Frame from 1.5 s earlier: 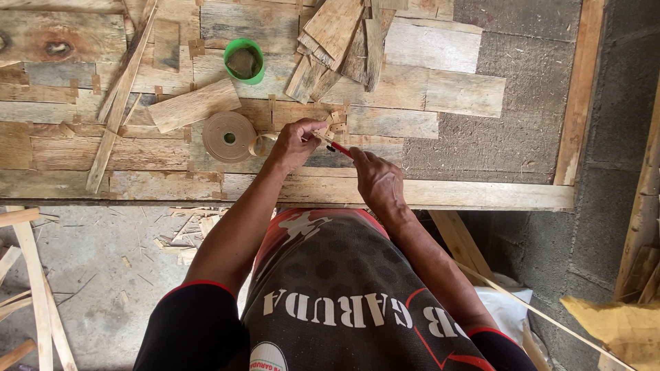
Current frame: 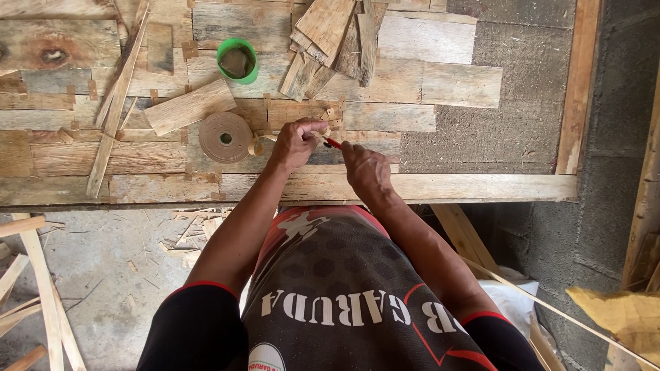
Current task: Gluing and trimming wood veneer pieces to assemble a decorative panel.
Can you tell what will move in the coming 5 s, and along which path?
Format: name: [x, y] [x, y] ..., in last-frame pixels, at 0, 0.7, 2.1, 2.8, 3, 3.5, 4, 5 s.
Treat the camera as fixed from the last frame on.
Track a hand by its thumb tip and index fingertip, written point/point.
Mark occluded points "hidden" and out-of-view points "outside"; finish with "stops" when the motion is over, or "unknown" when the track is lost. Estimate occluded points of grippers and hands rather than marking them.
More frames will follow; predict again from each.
red utility knife: [337, 145] [356, 147] [339, 145] [344, 149] [347, 149] [345, 147] [340, 146] [345, 149]
left hand: [314, 140]/[325, 125] [309, 130]/[315, 117] [318, 138]/[322, 124] [319, 130]/[318, 123] [319, 129]/[316, 126] [309, 130]/[310, 116] [314, 136]/[317, 122] [322, 132]/[321, 126]
right hand: [353, 154]/[352, 145] [368, 155]/[367, 150] [356, 153]/[351, 143] [363, 157]/[359, 150] [363, 158]/[361, 151] [359, 156]/[357, 147] [355, 155]/[352, 145] [362, 156]/[359, 151]

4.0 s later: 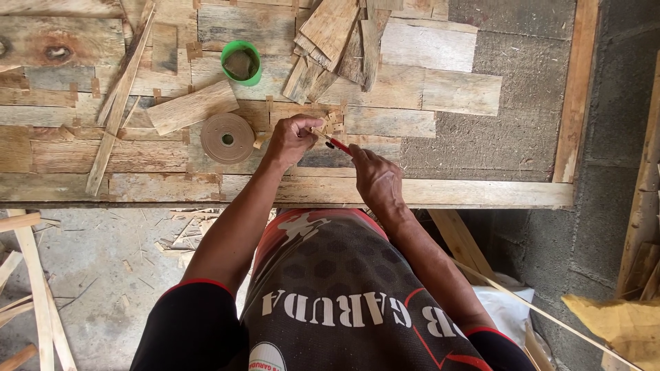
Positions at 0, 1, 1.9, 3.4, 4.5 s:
red utility knife: [341, 146] [347, 150] [346, 147] [346, 155] [470, 146]
left hand: [316, 137]/[320, 122] [323, 132]/[323, 127] [316, 133]/[320, 120] [322, 134]/[329, 114] [183, 157]/[171, 154]
right hand: [357, 157]/[353, 146] [364, 157]/[360, 152] [360, 158]/[358, 146] [365, 166]/[366, 161] [462, 149]/[466, 155]

